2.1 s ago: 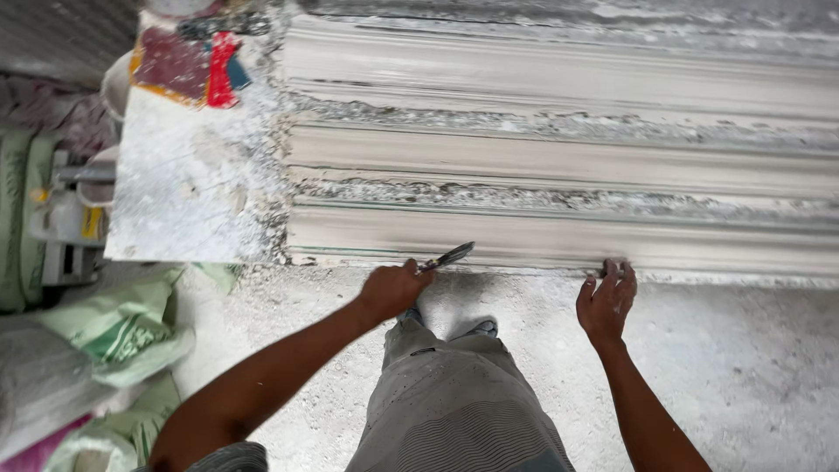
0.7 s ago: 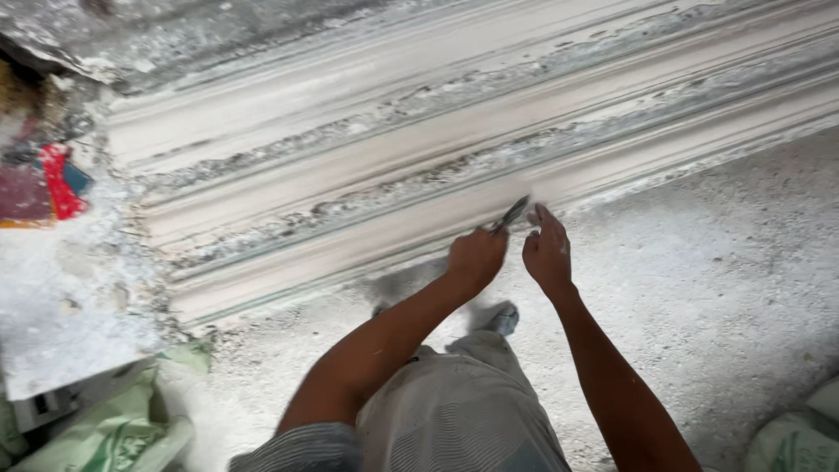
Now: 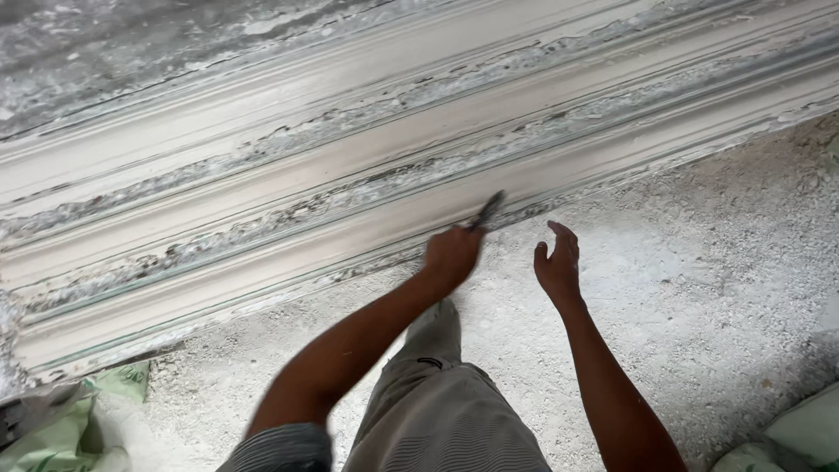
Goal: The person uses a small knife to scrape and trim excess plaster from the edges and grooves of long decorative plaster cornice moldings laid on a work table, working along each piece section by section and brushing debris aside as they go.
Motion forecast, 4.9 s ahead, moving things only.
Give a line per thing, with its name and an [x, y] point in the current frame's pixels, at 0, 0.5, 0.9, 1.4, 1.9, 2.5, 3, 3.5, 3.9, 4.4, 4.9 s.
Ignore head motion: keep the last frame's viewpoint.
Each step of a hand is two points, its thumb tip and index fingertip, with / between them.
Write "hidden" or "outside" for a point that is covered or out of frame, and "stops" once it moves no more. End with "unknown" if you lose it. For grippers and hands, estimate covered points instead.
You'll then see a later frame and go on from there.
small putty knife with purple handle: [482, 218] [664, 165] [630, 179] [738, 144] [764, 142] [779, 140] [756, 139] [778, 129] [798, 121] [811, 115] [823, 112]
left hand: [474, 239]/[476, 233] [667, 186]/[659, 184] [619, 201]/[621, 193] [732, 165]/[726, 161] [757, 165]/[758, 154] [769, 167]/[770, 152] [757, 162]/[756, 152] [776, 147]/[773, 140] [786, 145]/[790, 133] [810, 139]/[808, 126] [820, 134]/[815, 125]
right hand: [538, 240]/[548, 215] [633, 234]/[648, 213] [691, 224]/[699, 207] [787, 174]/[790, 155] [830, 147]/[828, 131] outside outside outside outside outside outside

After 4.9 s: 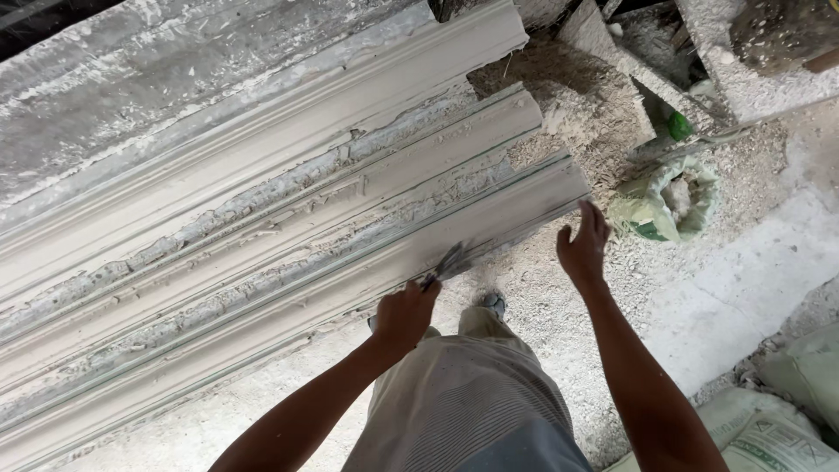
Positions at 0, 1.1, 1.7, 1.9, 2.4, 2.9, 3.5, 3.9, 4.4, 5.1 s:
small putty knife with purple handle: [438, 270] [565, 221] [424, 295] [427, 314] [375, 378] outside outside outside outside outside
left hand: [428, 299]/[434, 284] [557, 245]/[570, 230] [433, 293]/[439, 297] [434, 320]/[441, 329] [385, 392]/[376, 385] outside outside outside outside outside
right hand: [564, 224]/[581, 193] [603, 218]/[602, 207] [512, 288]/[519, 293] [497, 297]/[498, 295] [417, 340]/[432, 334] outside/[231, 467] outside outside outside outside

